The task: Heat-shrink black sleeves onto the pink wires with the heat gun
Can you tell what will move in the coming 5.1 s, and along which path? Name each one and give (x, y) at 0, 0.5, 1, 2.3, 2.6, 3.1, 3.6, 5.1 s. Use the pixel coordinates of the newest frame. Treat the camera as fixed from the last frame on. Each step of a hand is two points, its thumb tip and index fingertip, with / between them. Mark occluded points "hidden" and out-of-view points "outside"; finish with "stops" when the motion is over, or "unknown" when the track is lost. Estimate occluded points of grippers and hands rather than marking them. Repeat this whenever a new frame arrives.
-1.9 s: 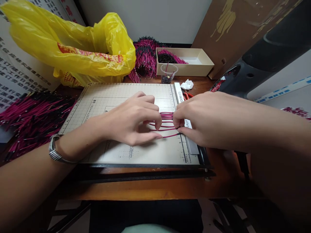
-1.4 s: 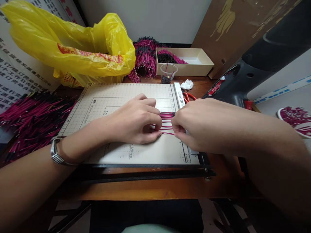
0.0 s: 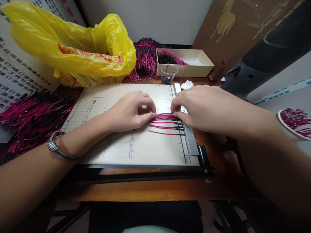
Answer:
left hand: (156, 114)/(153, 117) (155, 112)/(154, 116) (157, 113)/(161, 113) (156, 111)/(159, 115) (155, 113)/(155, 117) (152, 114)/(156, 118) (155, 109)/(158, 112) (155, 113)/(156, 116)
right hand: (178, 110)/(178, 115) (175, 109)/(177, 114) (176, 108)/(177, 111) (181, 109)/(177, 116) (185, 111)/(177, 118) (183, 109)/(182, 117) (180, 108)/(177, 115) (183, 111)/(178, 117)

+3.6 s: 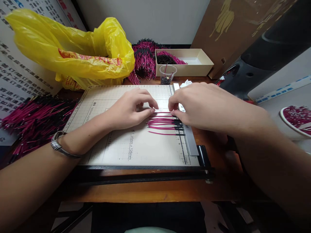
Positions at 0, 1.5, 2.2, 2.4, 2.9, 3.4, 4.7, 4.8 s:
left hand: (154, 110)/(157, 112) (154, 113)/(155, 116) (157, 114)/(155, 118) (160, 113)/(159, 116) (162, 112)/(159, 117) (162, 112)/(160, 118) (164, 107)/(157, 116) (162, 106)/(159, 115)
right hand: (179, 108)/(177, 115) (182, 111)/(177, 117) (183, 113)/(180, 121) (179, 110)/(181, 119) (172, 108)/(177, 117) (176, 107)/(181, 115) stops

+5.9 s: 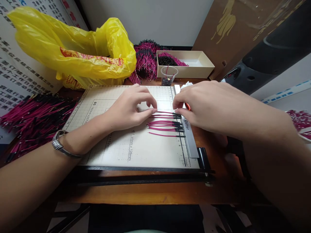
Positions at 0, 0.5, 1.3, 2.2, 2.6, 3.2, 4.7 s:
left hand: (156, 110)/(153, 113) (152, 111)/(154, 113) (153, 109)/(154, 112) (158, 111)/(154, 116) (156, 105)/(152, 112) (164, 113)/(152, 118) (157, 109)/(153, 114)
right hand: (179, 107)/(182, 114) (177, 107)/(180, 112) (180, 114)/(180, 121) (178, 107)/(184, 114) (175, 104)/(179, 110) (182, 112)/(188, 118) (179, 109)/(179, 115)

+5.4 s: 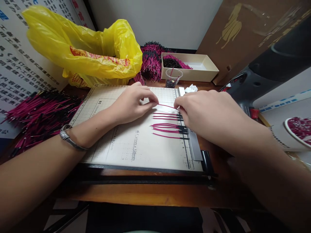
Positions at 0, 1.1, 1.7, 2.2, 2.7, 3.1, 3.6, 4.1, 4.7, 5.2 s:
pink wire with black sleeve: (167, 106) (168, 112) stops
left hand: (156, 104)/(157, 107) (157, 120)/(160, 126) (158, 123)/(158, 128) (157, 118)/(156, 124) (158, 121)/(157, 126) (159, 124)/(158, 128) (160, 124)/(157, 128) (156, 122)/(158, 127) (159, 116)/(158, 119) (159, 118)/(158, 123)
right hand: (187, 108)/(185, 114) (185, 121)/(189, 130) (185, 119)/(189, 129) (185, 119)/(189, 129) (187, 125)/(194, 134) (188, 121)/(193, 131) (184, 121)/(190, 131) (184, 121)/(189, 129) (186, 120)/(191, 131) (188, 121)/(194, 132)

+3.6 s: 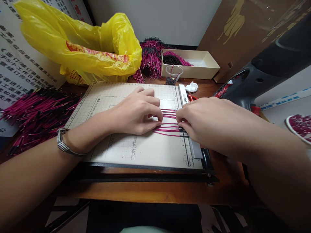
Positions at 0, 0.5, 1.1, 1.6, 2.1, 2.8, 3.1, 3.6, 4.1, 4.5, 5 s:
left hand: (160, 122)/(157, 126) (156, 119)/(158, 125) (159, 114)/(158, 117) (159, 116)/(157, 121) (161, 122)/(156, 123) (160, 112)/(152, 117) (157, 115)/(155, 119) (157, 117)/(158, 121) (157, 114)/(156, 120) (159, 119)/(156, 123) (158, 125)/(157, 130)
right hand: (185, 119)/(190, 129) (184, 118)/(189, 127) (186, 118)/(192, 129) (188, 118)/(195, 129) (187, 116)/(194, 127) (187, 118)/(194, 129) (189, 117)/(195, 125) (187, 115)/(187, 122) (186, 115)/(187, 123) (184, 122)/(190, 128) (186, 120)/(189, 127)

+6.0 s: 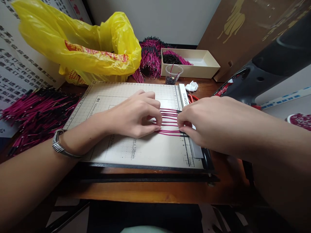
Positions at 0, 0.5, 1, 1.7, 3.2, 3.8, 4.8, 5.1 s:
left hand: (160, 126)/(156, 131) (160, 132)/(153, 135) (159, 128)/(155, 131) (162, 127)/(155, 130) (158, 131)/(155, 138) (159, 126)/(156, 132) (162, 136)/(154, 139) (159, 124)/(156, 129)
right hand: (187, 124)/(191, 131) (191, 126)/(196, 136) (187, 124)/(193, 133) (190, 123)/(190, 131) (189, 129)/(194, 139) (187, 131)/(197, 142) (192, 131)/(198, 142) (196, 126)/(202, 135)

